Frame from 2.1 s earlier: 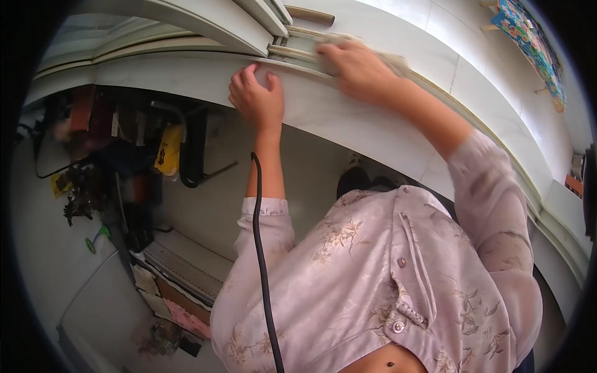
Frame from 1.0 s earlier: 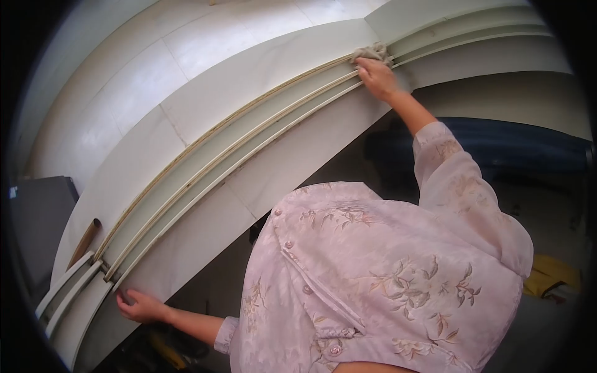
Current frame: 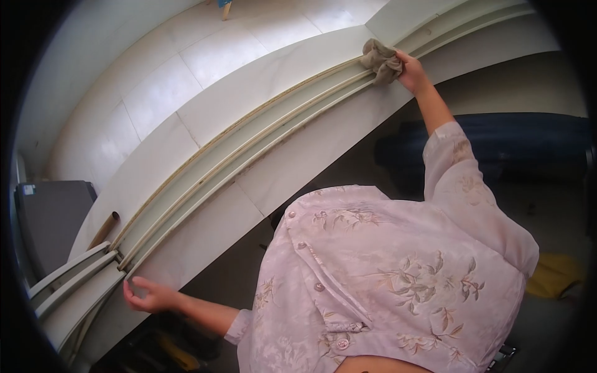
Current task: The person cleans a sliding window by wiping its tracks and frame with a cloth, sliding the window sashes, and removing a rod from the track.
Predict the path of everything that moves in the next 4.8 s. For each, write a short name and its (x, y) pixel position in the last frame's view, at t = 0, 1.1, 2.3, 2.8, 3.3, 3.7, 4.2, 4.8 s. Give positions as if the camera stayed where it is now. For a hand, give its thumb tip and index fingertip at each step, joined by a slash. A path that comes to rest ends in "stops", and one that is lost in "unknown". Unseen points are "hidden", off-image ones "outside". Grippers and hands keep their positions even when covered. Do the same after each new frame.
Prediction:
beige cleaning cloth: (381, 61) (372, 78) (365, 69) (362, 67) (365, 69) (366, 69) (363, 71) (358, 71)
left hand: (130, 280)/(123, 283) (359, 50)/(363, 55) (373, 52)/(375, 45) (374, 49)/(378, 44) (373, 56)/(380, 53) (364, 56)/(371, 51) (375, 52)/(373, 49) (351, 61)/(357, 60)
right hand: (392, 52)/(381, 49) (393, 79)/(383, 72) (378, 78)/(387, 66) stops

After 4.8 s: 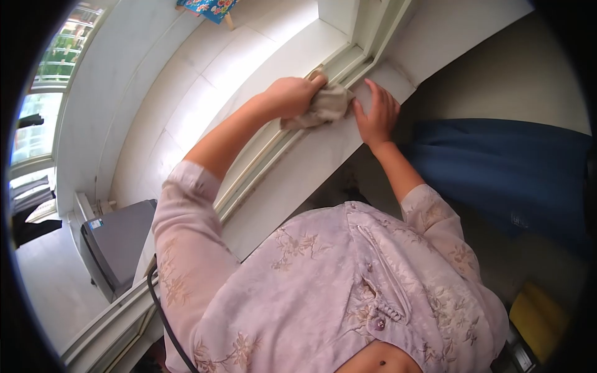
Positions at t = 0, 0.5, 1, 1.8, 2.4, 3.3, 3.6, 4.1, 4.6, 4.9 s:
beige cleaning cloth: (323, 104) (342, 93) (298, 135) (271, 161) (259, 148) (274, 169) (281, 163) (274, 183) (293, 176) (338, 126)
left hand: (308, 95)/(320, 87) (343, 69)/(342, 61) (277, 143)/(273, 137) (230, 158)/(248, 148) (176, 152)/(188, 144) (218, 194)/(225, 188) (237, 181)/(231, 172) (217, 192)/(213, 190) (285, 152)/(267, 129) (351, 92)/(338, 67)
right hand: (356, 101)/(367, 82) (365, 99)/(371, 79) (362, 98)/(367, 81) (295, 162)/(282, 145) (316, 133)/(313, 121) (327, 141)/(317, 134) (314, 117)/(314, 99) (334, 155)/(329, 141) (323, 170)/(306, 163) (367, 132)/(355, 118)

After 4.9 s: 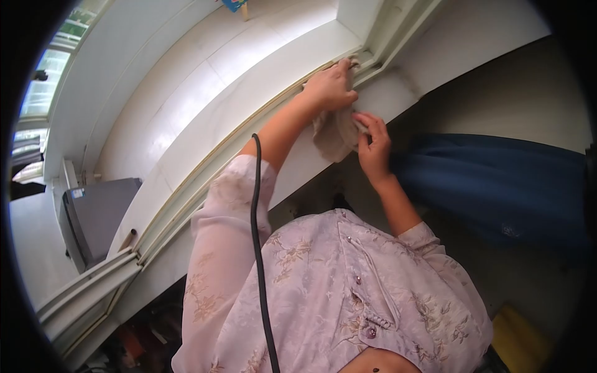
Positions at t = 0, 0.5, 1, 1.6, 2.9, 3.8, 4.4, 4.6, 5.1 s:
beige cleaning cloth: (336, 125) (355, 103) (347, 116) (198, 222) (287, 138) (156, 251) (176, 244) (187, 216) (347, 119)
left hand: (354, 94)/(344, 69) (349, 91)/(335, 74) (353, 105)/(332, 85) (182, 203)/(176, 207) (336, 104)/(321, 91) (140, 240)/(142, 247) (163, 227)/(160, 223) (212, 186)/(208, 174) (370, 84)/(366, 62)
right hand: (364, 135)/(354, 119) (376, 103)/(372, 91) (373, 110)/(365, 98) (226, 226)/(207, 230) (311, 159)/(304, 147) (173, 251)/(162, 257) (203, 246)/(191, 251) (224, 237)/(211, 240) (360, 132)/(356, 121)

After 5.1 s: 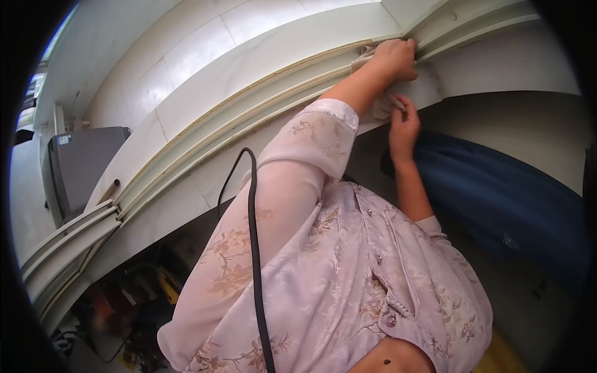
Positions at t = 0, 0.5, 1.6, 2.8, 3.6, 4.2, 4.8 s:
beige cleaning cloth: (381, 93) (221, 145) (194, 163) (186, 167) (144, 202) (227, 154) (239, 150)
left hand: (409, 67)/(409, 46) (194, 128)/(197, 119) (161, 179)/(155, 171) (163, 182)/(166, 180) (123, 214)/(125, 210) (208, 162)/(204, 161) (219, 155)/(211, 147)
right hand: (393, 109)/(392, 97) (263, 153)/(249, 148) (231, 145)/(225, 133) (229, 174)/(210, 180) (174, 213)/(161, 208) (278, 173)/(271, 168) (280, 167)/(268, 153)

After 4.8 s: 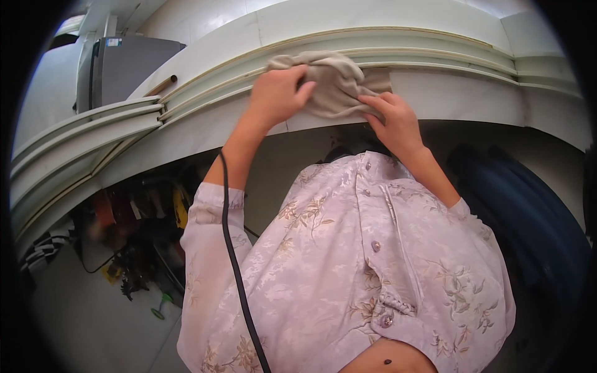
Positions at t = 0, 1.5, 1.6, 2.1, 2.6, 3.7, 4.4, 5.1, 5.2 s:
beige cleaning cloth: (334, 85) (489, 96) (490, 96) (488, 94) (493, 96) (490, 100) (399, 97) (431, 88) (393, 88)
left hand: (311, 82)/(303, 72) (501, 89)/(488, 71) (501, 87)/(489, 72) (484, 66)/(485, 61) (500, 75)/(501, 69) (498, 83)/(499, 68) (377, 68)/(374, 59) (426, 70)/(418, 58) (379, 70)/(373, 57)
right hand: (369, 117)/(363, 99) (484, 111)/(498, 98) (487, 109)/(499, 97) (490, 117)/(498, 103) (497, 110)/(505, 98) (493, 113)/(499, 101) (424, 122)/(417, 96) (447, 110)/(449, 87) (422, 113)/(419, 87)

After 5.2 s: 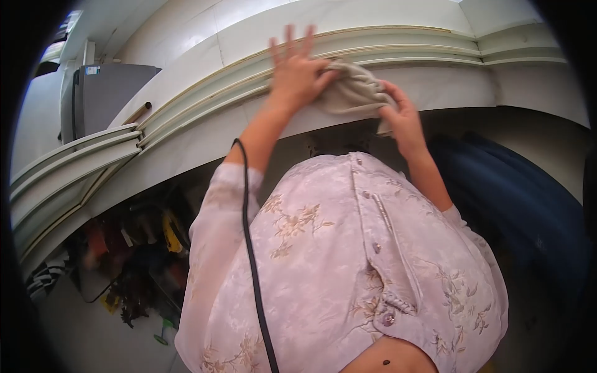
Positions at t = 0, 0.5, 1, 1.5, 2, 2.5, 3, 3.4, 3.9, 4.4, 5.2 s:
beige cleaning cloth: (351, 90) (251, 115) (245, 129) (247, 137) (248, 141) (246, 128) (207, 143) (287, 96) (253, 129) (210, 137) (163, 171)
left hand: (336, 74)/(329, 63) (219, 112)/(207, 105) (208, 149)/(200, 137) (203, 157)/(199, 157) (201, 151)/(198, 144) (181, 139)/(189, 128) (138, 169)/(143, 146) (306, 120)/(310, 114) (255, 152)/(258, 145) (200, 165)/(196, 151) (162, 188)/(160, 181)
right hand: (382, 109)/(376, 85) (303, 129)/(287, 110) (291, 110)/(284, 98) (310, 118)/(303, 112) (321, 137)/(307, 135) (309, 103)/(307, 96) (299, 83)/(291, 78) (344, 74)/(341, 58) (251, 125)/(244, 94) (237, 120)/(244, 108) (164, 156)/(151, 146)

